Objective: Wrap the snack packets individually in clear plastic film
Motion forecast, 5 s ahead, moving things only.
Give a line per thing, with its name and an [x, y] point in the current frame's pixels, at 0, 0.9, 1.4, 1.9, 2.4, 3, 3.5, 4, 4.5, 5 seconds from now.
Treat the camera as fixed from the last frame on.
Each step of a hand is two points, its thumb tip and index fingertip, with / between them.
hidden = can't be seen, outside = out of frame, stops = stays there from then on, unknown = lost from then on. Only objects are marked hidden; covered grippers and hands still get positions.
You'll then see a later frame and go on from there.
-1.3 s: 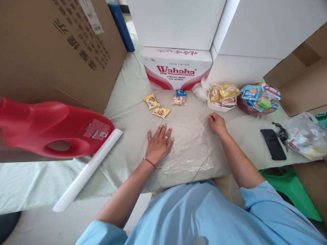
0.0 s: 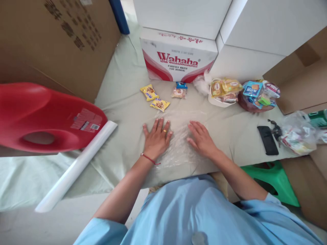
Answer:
clear plastic film sheet: [180, 142] [180, 140] [180, 140] [180, 140] [180, 140] [182, 141] [180, 128] [181, 125] [177, 129] [177, 127]
pale orange snack packet: [179, 93] [181, 94] [200, 125] [181, 132] [179, 133] [182, 135] [182, 135] [179, 135] stops
left hand: [171, 132]/[169, 121] [164, 133]/[164, 122] [164, 133]/[164, 122] [165, 133]/[164, 123] [164, 132]/[163, 122] [162, 168]/[164, 159] [158, 127]/[158, 129] [164, 148]/[171, 144] [158, 136]/[161, 132] [159, 137]/[151, 116]
right hand: [192, 136]/[190, 125] [186, 95]/[185, 96] [205, 124]/[208, 125] [182, 135]/[178, 124] [182, 136]/[175, 128] [204, 157]/[200, 156] [201, 123]/[198, 123] [179, 135]/[174, 131] stops

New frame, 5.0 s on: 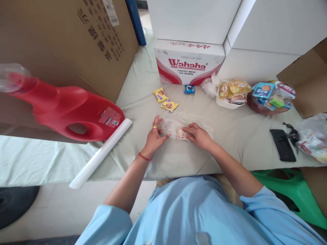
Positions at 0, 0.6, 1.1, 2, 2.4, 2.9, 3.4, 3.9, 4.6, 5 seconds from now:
clear plastic film sheet: [184, 127] [184, 128] [185, 127] [185, 130] [182, 134] [187, 134] [192, 135] [189, 133] [181, 131] [183, 144]
pale orange snack packet: [183, 133] [183, 134] [184, 135] [184, 135] [181, 134] [181, 134] [186, 133] [185, 132] [181, 132] [184, 144]
left hand: [167, 135]/[160, 116] [161, 129]/[163, 127] [179, 138]/[184, 133] [180, 136]/[183, 135] [156, 129]/[159, 126] [175, 136]/[175, 136] [190, 148]/[193, 138] [190, 148]/[193, 138] [164, 152]/[168, 150] [178, 150]/[174, 140]

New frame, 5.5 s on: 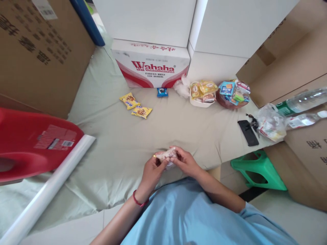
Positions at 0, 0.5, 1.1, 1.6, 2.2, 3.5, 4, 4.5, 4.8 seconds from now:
clear plastic film sheet: [167, 156] [202, 122] [201, 115] stops
pale orange snack packet: [167, 156] [202, 122] [201, 115] stops
clear plastic film sheet: hidden hidden hidden hidden hidden [179, 135] [174, 132] [169, 132] [168, 134]
left hand: [169, 158]/[167, 155] [146, 161]/[145, 159] [128, 173]/[129, 171] [128, 173]/[130, 171] [128, 175]/[132, 171] [165, 134]/[165, 137] [161, 131]/[166, 140] [171, 138]/[169, 143] [171, 139]/[170, 145]
right hand: [170, 159]/[168, 148] [205, 119]/[206, 117] [205, 112]/[203, 111] [190, 108]/[188, 105] unknown

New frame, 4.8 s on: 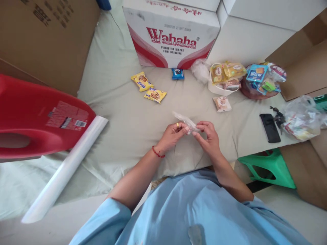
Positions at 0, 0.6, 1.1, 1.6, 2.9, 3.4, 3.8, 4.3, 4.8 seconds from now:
clear plastic film sheet: [186, 122] [196, 118] [191, 123] [200, 125] [197, 133] [201, 134] [208, 139] [197, 135] [185, 137]
left hand: [191, 128]/[188, 134] [185, 124]/[183, 128] [185, 125]/[183, 131] [181, 121]/[178, 124] [181, 136]/[177, 140] [209, 152]/[205, 159] [204, 150]/[196, 156] [188, 149]/[183, 156] [161, 136]/[155, 139]
right hand: [196, 132]/[197, 128] [210, 128]/[211, 130] [199, 127]/[199, 127] [227, 120]/[228, 124] [224, 123]/[224, 127] [227, 123]/[227, 128] [234, 123]/[232, 125] [242, 118]/[223, 122] [212, 126]/[212, 127]

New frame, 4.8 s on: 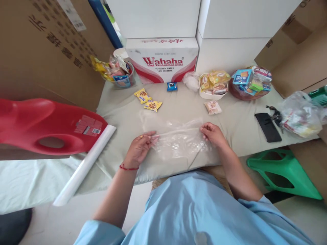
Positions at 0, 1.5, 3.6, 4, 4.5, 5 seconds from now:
left hand: [153, 137]/[149, 140] [163, 139]/[161, 127] [161, 144]/[159, 127] [163, 139]/[161, 126] [158, 137]/[159, 126] [158, 138]/[159, 127]
right hand: [199, 127]/[202, 128] [227, 122]/[227, 116] [260, 71]/[267, 63] [239, 97]/[237, 96] [196, 120]/[192, 117] [130, 78]/[125, 78]

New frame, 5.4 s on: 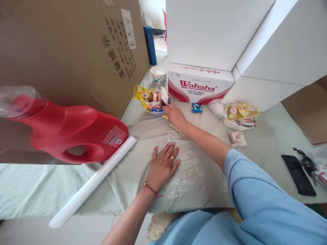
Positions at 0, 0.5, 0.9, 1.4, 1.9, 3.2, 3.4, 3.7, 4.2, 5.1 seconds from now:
clear plastic film sheet: [237, 139] [237, 139] [237, 139] [237, 139] [237, 139] [237, 139] [237, 139] [237, 139] [237, 139] [210, 142]
pale orange snack packet: [237, 139] [237, 139] [237, 139] [237, 139] [237, 139] [237, 139] [237, 139] [237, 139] [237, 139] [210, 142]
clear round plastic bowl: [156, 105] [189, 107] [213, 92] [290, 127] [289, 116] [212, 140] stops
bunch of assorted snack packets: [152, 98] [193, 106] [195, 112] stops
white basket of yellow snacks: [240, 116] [240, 116] [240, 116] [240, 116] [240, 116] [263, 122] [269, 119] [273, 118] [280, 120] [280, 120]
left hand: [179, 161]/[180, 148] [178, 161]/[179, 148] [178, 160]/[179, 148] [177, 165]/[178, 152] [178, 171]/[176, 157] stops
right hand: [165, 109]/[163, 112] [204, 111]/[206, 113] [224, 107]/[228, 110] [300, 140]/[296, 137] [292, 134]/[289, 129] [270, 136]/[267, 135] [276, 132]/[273, 130] [285, 130]/[280, 130] [244, 132]/[245, 133] [211, 137]/[207, 134]

